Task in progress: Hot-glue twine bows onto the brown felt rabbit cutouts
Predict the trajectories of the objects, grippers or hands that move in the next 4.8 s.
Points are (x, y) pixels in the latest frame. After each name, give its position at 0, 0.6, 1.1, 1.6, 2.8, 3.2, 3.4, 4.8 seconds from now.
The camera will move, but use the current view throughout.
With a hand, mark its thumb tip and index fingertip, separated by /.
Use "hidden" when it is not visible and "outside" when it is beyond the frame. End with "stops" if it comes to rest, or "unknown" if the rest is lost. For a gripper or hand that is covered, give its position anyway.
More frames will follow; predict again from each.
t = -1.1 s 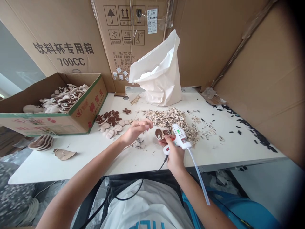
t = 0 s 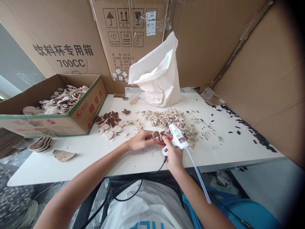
left hand: (160, 139)/(160, 143) (158, 136)/(154, 143) (160, 138)/(156, 144) (160, 139)/(156, 146) (156, 131)/(149, 142) (160, 137)/(156, 143) (158, 134)/(153, 138) (158, 139)/(157, 139)

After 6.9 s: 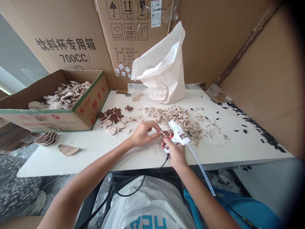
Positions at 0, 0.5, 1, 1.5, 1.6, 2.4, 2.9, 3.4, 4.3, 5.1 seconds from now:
left hand: (161, 133)/(160, 134) (160, 133)/(160, 134) (160, 133)/(159, 134) (160, 133)/(160, 133) (161, 133)/(160, 134) (162, 135)/(156, 138) (162, 129)/(157, 138) (163, 131)/(158, 139) (159, 126)/(157, 137) (159, 127)/(156, 139)

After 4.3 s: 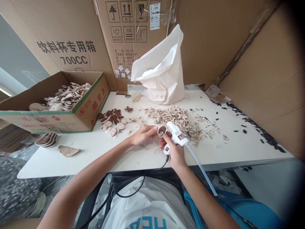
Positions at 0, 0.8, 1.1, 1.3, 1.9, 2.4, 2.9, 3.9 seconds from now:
left hand: (159, 127)/(157, 138) (159, 128)/(155, 140) (162, 134)/(158, 142) (160, 131)/(158, 141) (162, 133)/(156, 141) (159, 131)/(158, 129) (159, 135)/(163, 134) (161, 134)/(161, 134)

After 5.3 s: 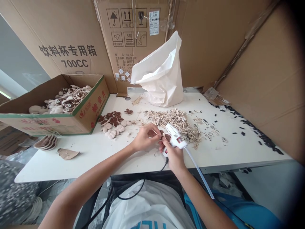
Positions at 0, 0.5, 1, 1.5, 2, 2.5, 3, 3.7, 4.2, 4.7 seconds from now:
brown felt rabbit cutout: (163, 135) (163, 134) (163, 136) (162, 135) (161, 136) (161, 140) (154, 127) (153, 126) (155, 134) (158, 139)
left hand: (162, 135)/(160, 135) (162, 133)/(159, 139) (162, 134)/(158, 141) (159, 129)/(155, 137) (158, 131)/(154, 137) (162, 136)/(158, 140) (153, 122)/(151, 130) (152, 121)/(150, 128) (156, 128)/(153, 135) (162, 136)/(160, 141)
right hand: (162, 136)/(164, 136) (162, 135)/(164, 136) (164, 135)/(165, 137) (164, 135)/(164, 139) (165, 135)/(165, 137) (164, 136)/(166, 137) (169, 137)/(167, 138) (162, 141)/(160, 147) (167, 137)/(166, 142) (162, 137)/(164, 139)

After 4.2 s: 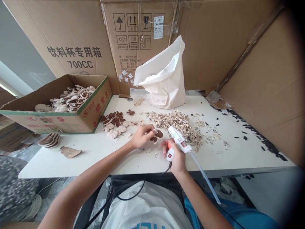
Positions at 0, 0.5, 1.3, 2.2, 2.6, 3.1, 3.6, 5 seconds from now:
brown felt rabbit cutout: (156, 135) (160, 140) (159, 140) (161, 146) (160, 136) (155, 130) (154, 127) hidden
left hand: (158, 130)/(154, 136) (164, 138)/(162, 143) (164, 137)/(159, 142) (164, 143)/(157, 147) (160, 132)/(155, 138) (156, 126)/(153, 134) (154, 123)/(152, 129) (120, 114)/(117, 115)

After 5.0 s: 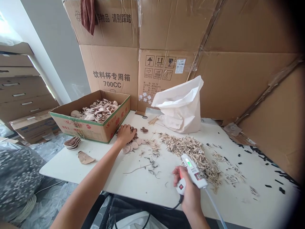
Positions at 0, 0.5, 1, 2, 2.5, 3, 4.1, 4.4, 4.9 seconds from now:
white hot glue gun: (193, 172) (192, 172) (192, 171) (191, 171) (190, 171) (188, 171) (182, 172) stops
brown felt rabbit cutout: hidden (133, 130) (133, 131) (159, 148) (156, 144) (159, 143) (165, 149) stops
left hand: (135, 130)/(131, 130) (133, 128)/(134, 128) (133, 133)/(132, 129) (160, 150)/(162, 149) (161, 149)/(160, 144) (162, 147)/(159, 145) (165, 155)/(164, 153) stops
right hand: (180, 166)/(178, 170) (180, 166)/(178, 170) (180, 166)/(177, 171) (179, 166)/(178, 171) (179, 166)/(177, 171) (177, 166)/(176, 170) (172, 169)/(170, 178) (172, 169)/(171, 179) (172, 171)/(171, 181)

